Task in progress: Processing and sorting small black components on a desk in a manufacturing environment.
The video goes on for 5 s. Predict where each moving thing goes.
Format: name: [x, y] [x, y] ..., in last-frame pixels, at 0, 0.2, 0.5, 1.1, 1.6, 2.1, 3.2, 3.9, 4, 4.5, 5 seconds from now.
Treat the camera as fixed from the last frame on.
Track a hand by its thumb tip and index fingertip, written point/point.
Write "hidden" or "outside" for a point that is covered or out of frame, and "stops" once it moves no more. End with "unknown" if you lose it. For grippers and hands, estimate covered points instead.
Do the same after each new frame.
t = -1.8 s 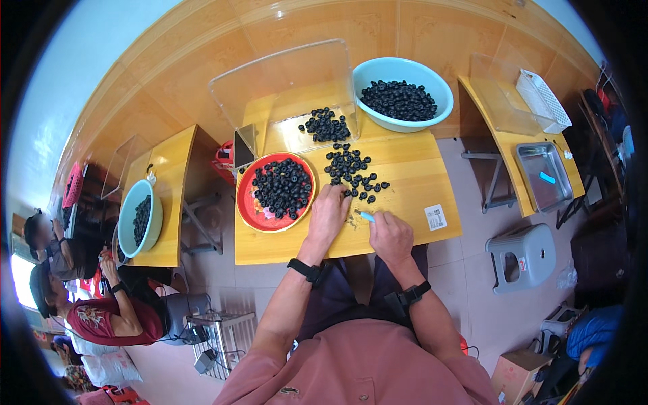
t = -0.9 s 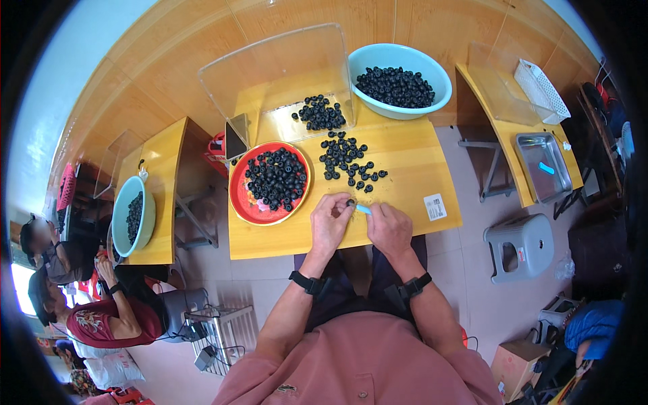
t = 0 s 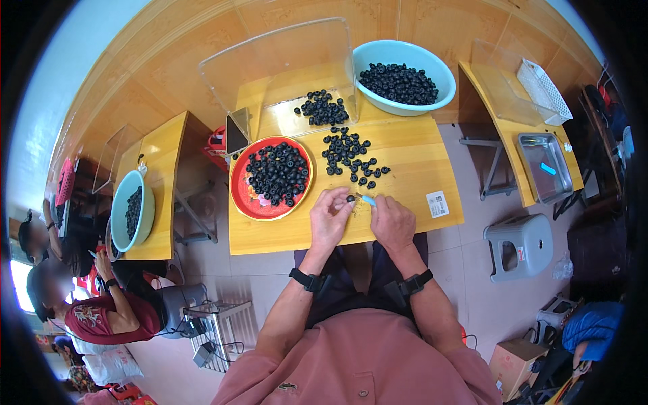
small black component: [330, 171] [330, 171] [330, 171] [330, 171] [330, 171] [330, 171] hidden [350, 201] stops
left hand: [353, 203]/[348, 191] [352, 204]/[349, 194] [352, 204]/[349, 198] [350, 203]/[348, 193] [355, 205]/[352, 193] [349, 204]/[347, 195] [338, 188]/[340, 180] [351, 206]/[346, 194] stops

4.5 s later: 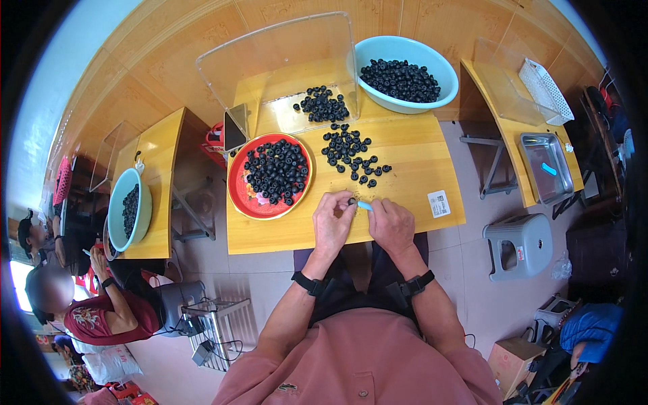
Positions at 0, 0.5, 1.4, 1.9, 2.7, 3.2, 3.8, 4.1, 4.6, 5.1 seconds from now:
small black component: [340, 168] [340, 168] [342, 172] [349, 197] [352, 199] [349, 198] hidden hidden hidden hidden
small black component: [363, 179] [363, 179] [363, 179] [363, 179] [363, 179] [363, 179] [363, 179] [357, 186] [348, 195] [353, 198]
left hand: [352, 206]/[348, 194] [349, 204]/[347, 197] [341, 178]/[346, 168] [352, 202]/[346, 188] [353, 204]/[347, 193] [353, 203]/[346, 193] [301, 168]/[298, 159] [363, 181]/[365, 170] [350, 198]/[347, 191] [355, 202]/[350, 191]

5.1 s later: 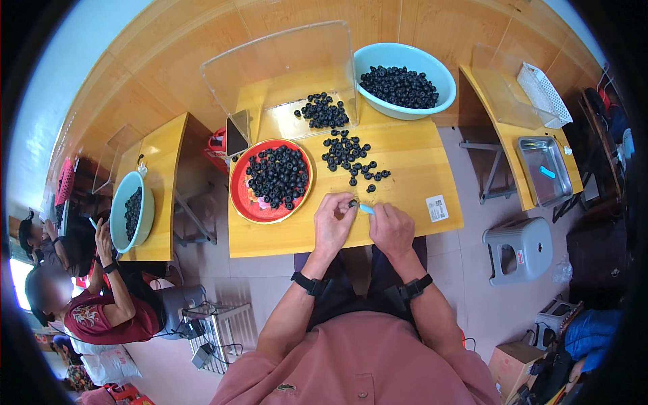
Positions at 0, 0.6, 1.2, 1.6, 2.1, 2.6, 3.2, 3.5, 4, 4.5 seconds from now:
left hand: [355, 207]/[350, 197] [354, 209]/[347, 194] [354, 209]/[349, 197] [351, 207]/[350, 200] [355, 207]/[350, 201] [352, 207]/[348, 199] [355, 209]/[349, 200] [355, 209]/[350, 200] [346, 207]/[343, 201] [353, 182]/[345, 173]

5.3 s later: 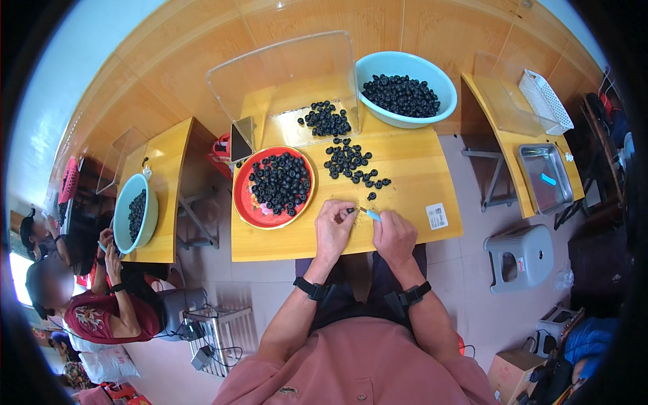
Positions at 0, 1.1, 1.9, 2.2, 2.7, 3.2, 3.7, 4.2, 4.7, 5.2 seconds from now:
small black component: [372, 195] [372, 195] [372, 195] [372, 195] [372, 196] [355, 211] [354, 211] [356, 212] [353, 210] hidden
left hand: [354, 212]/[351, 205] [356, 216]/[352, 203] [357, 215]/[355, 208] [314, 198]/[309, 195] [375, 199]/[374, 191] [357, 214]/[354, 207] [356, 214]/[351, 208] [356, 216]/[352, 207] [354, 217]/[352, 207] [296, 175]/[293, 159]

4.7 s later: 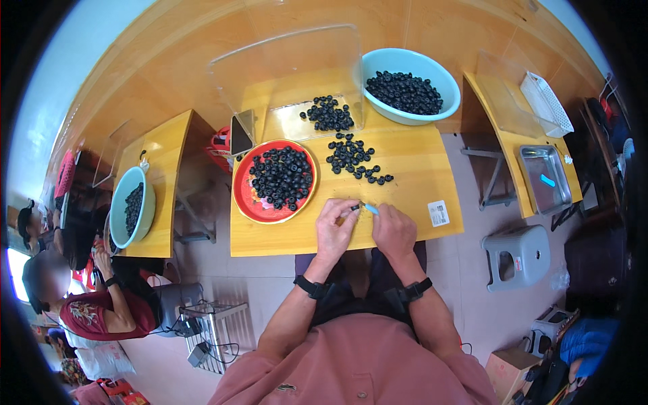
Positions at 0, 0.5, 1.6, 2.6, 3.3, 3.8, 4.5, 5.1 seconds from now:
small black component: hidden hidden hidden hidden hidden [319, 187] [353, 208] [347, 206]
left hand: [355, 213]/[354, 203] [299, 170]/[296, 154] [358, 207]/[354, 200] [357, 214]/[351, 202] [335, 203]/[331, 197] [319, 191]/[316, 184] [352, 212]/[349, 198] [347, 211]/[344, 200]

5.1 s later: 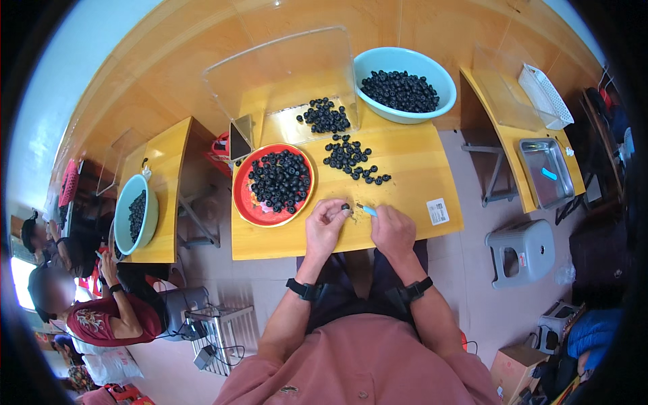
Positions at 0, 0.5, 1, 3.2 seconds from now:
loose pile of black components: [348, 158] [348, 158] [358, 162] [359, 174]
left hand: [346, 212]/[343, 201] [350, 179]/[346, 158] [371, 170]/[348, 146] [355, 214]/[350, 202]

